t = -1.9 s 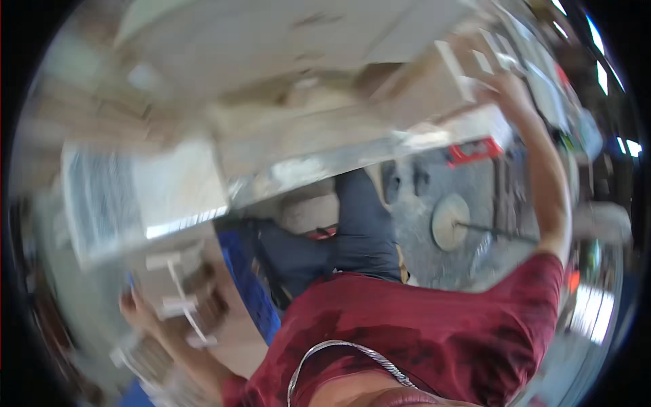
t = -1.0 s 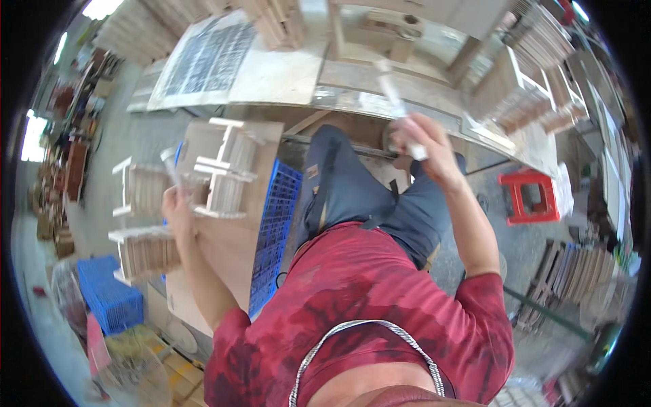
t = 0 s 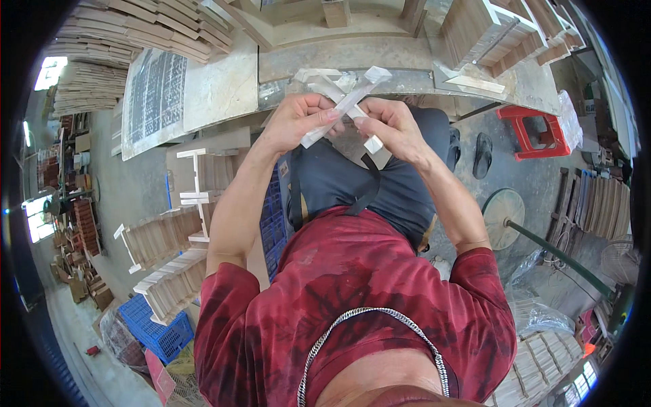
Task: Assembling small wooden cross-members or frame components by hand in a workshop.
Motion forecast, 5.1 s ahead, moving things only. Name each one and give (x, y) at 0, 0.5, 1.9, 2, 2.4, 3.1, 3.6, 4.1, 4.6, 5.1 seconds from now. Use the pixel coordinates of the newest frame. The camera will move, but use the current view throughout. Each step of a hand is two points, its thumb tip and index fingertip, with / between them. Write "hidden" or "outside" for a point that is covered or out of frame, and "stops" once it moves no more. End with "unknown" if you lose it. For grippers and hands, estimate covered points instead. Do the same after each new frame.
H-shaped wooden frame piece: (344, 106) (341, 111) (211, 117) (202, 112) (219, 81) (223, 78) (221, 80) (207, 89) stops
H-shaped wooden frame piece: (347, 108) (330, 110) (216, 116) (207, 107) (219, 81) (223, 78) (222, 80) (207, 89) stops
H-shaped wooden frame piece: hidden hidden hidden hidden hidden hidden hidden hidden (565, 20) (543, 27)
left hand: (338, 113)/(341, 116) (338, 120)/(337, 102) (218, 131)/(210, 118) (205, 135)/(195, 121) (222, 107)/(201, 104) (229, 92)/(224, 89) (226, 92)/(221, 93) (176, 171)/(170, 169) (207, 210)/(201, 206) (205, 225)/(200, 226)
right hand: (358, 123)/(359, 128) (346, 119)/(348, 117) (244, 99)/(246, 95) (233, 93)/(234, 89) (246, 83)/(254, 77) (247, 83)/(258, 77) (246, 86)/(255, 79) (471, 48)/(467, 36) (542, 36)/(539, 23) (537, 32)/(549, 2)

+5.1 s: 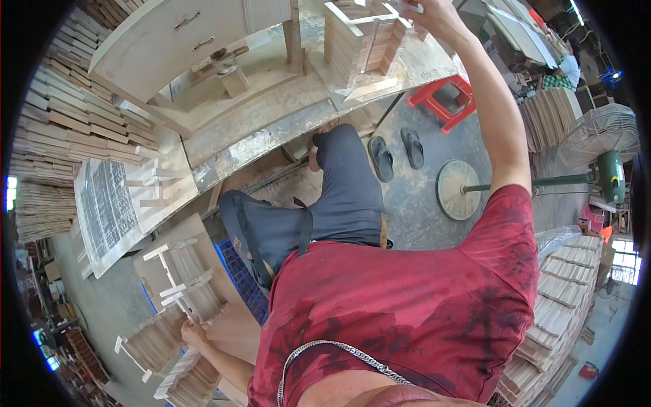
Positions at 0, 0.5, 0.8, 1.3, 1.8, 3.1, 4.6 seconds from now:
H-shaped wooden frame piece: (187, 311) (226, 232) (248, 196) (240, 191) (238, 194) (155, 178) (148, 178)
H-shaped wooden frame piece: (405, 8) (265, 195) (249, 194) (241, 190) (236, 194) (155, 178) (148, 178)
left hand: (194, 319)/(190, 322) (243, 251)/(232, 238) (257, 203)/(256, 201) (247, 197)/(252, 205) (256, 199)/(253, 190) (174, 201)/(159, 196) (166, 192)/(161, 200)
right hand: (400, 16)/outside (273, 187)/(271, 183) (274, 192)/(265, 183) (264, 194)/(260, 189) (249, 186)/(250, 183) (179, 187)/(180, 168) (177, 177)/(181, 161)

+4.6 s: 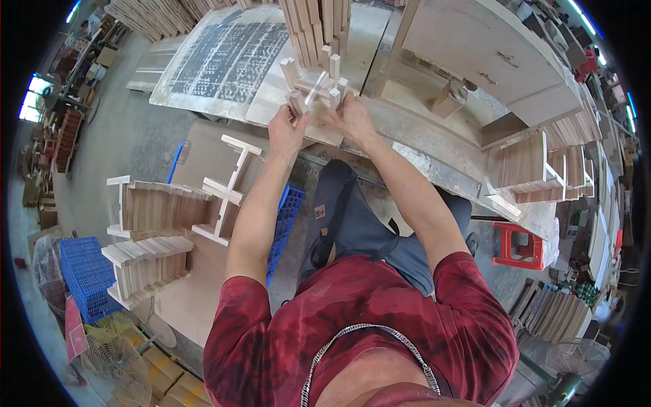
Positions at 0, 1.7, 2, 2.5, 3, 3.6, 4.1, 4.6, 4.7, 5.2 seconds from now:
H-shaped wooden frame piece: hidden (196, 225) (207, 231) (463, 239) (475, 224) (469, 230) (430, 222) (424, 222) (429, 222) (432, 224)
H-shaped wooden frame piece: hidden (523, 178) (445, 218) (448, 228) (468, 221) (466, 230) (427, 224) (422, 222) (427, 221) (431, 225)
left hand: (310, 113)/(296, 112) (204, 229)/(198, 232) (205, 238)/(201, 236) (400, 219)/(399, 210) (403, 199)/(399, 200) (417, 215)/(416, 198) (393, 199)/(392, 188) (382, 190)/(382, 174) stops
right hand: (329, 112)/(344, 104) (525, 213)/(532, 199) (426, 211)/(429, 204) (410, 222)/(421, 187) (415, 212)/(411, 200) (421, 207)/(417, 196) (411, 189)/(402, 196) (399, 186)/(399, 184) (399, 188)/(398, 184) (427, 172)/(420, 182)

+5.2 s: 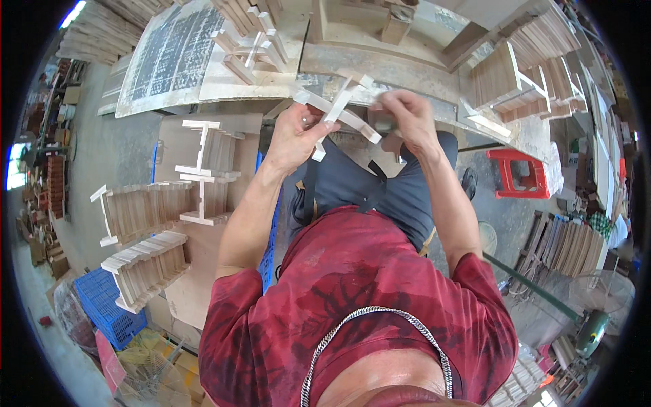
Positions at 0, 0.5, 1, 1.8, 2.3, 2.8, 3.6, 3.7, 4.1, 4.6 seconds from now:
H-shaped wooden frame piece: (337, 110) (259, 108) (199, 27) (214, 45) (250, 33) (255, 40) stops
H-shaped wooden frame piece: (337, 112) (267, 110) (199, 27) (214, 45) (250, 33) (255, 40) stops
H-shaped wooden frame piece: hidden hidden hidden hidden hidden hidden (165, 155) (148, 173) (352, 146) (358, 138)
H-shaped wooden frame piece: hidden hidden hidden hidden hidden hidden (458, 86) (406, 114) (348, 137) (357, 136)
left hand: (332, 124)/(332, 106) (310, 113)/(309, 96) (250, 80)/(228, 74) (270, 75)/(247, 71) (276, 73)/(255, 64) (175, 176)/(165, 174) (177, 168)/(175, 170) (166, 174)/(168, 171) (346, 167)/(340, 156) (358, 145)/(358, 147)
right hand: (384, 97)/(380, 109) (356, 68)/(348, 73) (275, 2)/(273, 3) (275, 68)/(291, 31) (297, 48)/(303, 17) (548, 106)/(551, 90) (462, 129)/(463, 115) (411, 133)/(411, 127) (362, 159)/(361, 150) (372, 152)/(367, 141)

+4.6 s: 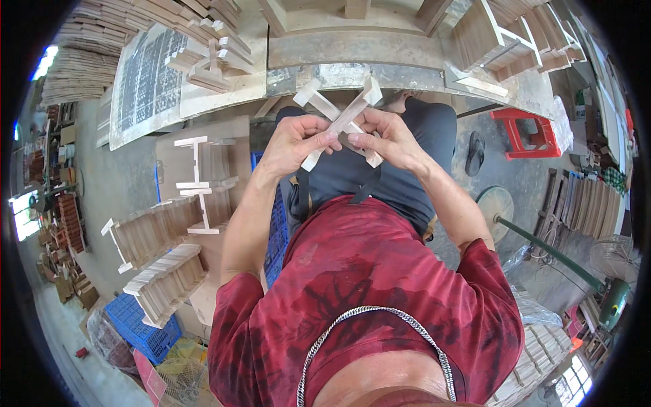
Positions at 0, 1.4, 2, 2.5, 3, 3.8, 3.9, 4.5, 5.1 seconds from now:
H-shaped wooden frame piece: (342, 122) (223, 58) (185, 53) (192, 65) (212, 54) (208, 59) stops
H-shaped wooden frame piece: (341, 121) (223, 58) (186, 51) (195, 65) (212, 54) (208, 59) stops
H-shaped wooden frame piece: hidden hidden hidden hidden hidden (207, 200) (205, 177) (325, 144) (347, 122)
H-shaped wooden frame piece: hidden hidden hidden hidden hidden (538, 47) (526, 63) (324, 133) (347, 120)
left hand: (335, 133)/(338, 134) (224, 107)/(177, 109) (233, 82)/(211, 81) (238, 72)/(202, 75) (227, 90)/(196, 87) (209, 166)/(201, 171) (200, 173)/(196, 179) (311, 171)/(305, 157) (340, 135)/(339, 136)
right hand: (352, 138)/(347, 126) (284, 20)/(277, 11) (222, 21)/(219, 19) (226, 18)/(253, 29) (461, 56)/(452, 42) (546, 72)/(549, 62) (525, 88)/(528, 70) (341, 153)/(339, 143) (361, 142)/(357, 135)

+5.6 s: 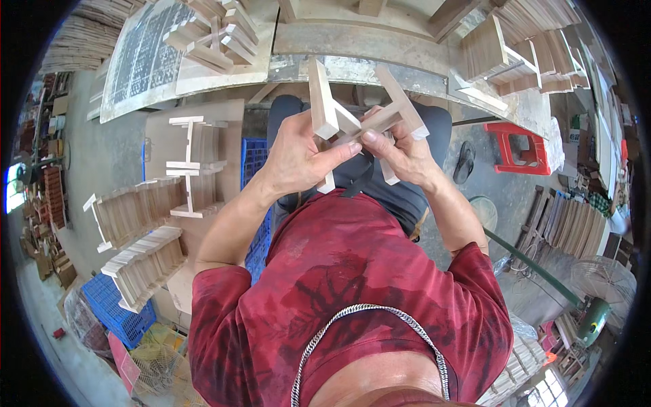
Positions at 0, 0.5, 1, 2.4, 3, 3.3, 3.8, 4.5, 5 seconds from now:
H-shaped wooden frame piece: (361, 131) (351, 129) (347, 123) (221, 9) (210, 14) (216, 25) (220, 28) stops
H-shaped wooden frame piece: (355, 128) (347, 132) (340, 124) (221, 9) (210, 14) (216, 25) (220, 28) stops
left hand: (359, 151)/(354, 130) (344, 137)/(342, 121) (343, 126)/(340, 103) (200, 85)/(161, 82) (235, 59)/(208, 54) (240, 60)/(207, 57) (243, 52)/(201, 54) (240, 54)/(207, 48) (236, 60)/(209, 56)
right hand: (364, 137)/(364, 131) (361, 135)/(356, 124) (345, 151)/(350, 143) outside outside (233, 0)/outside outside (235, 6)/outside (283, 55)/(288, 14)

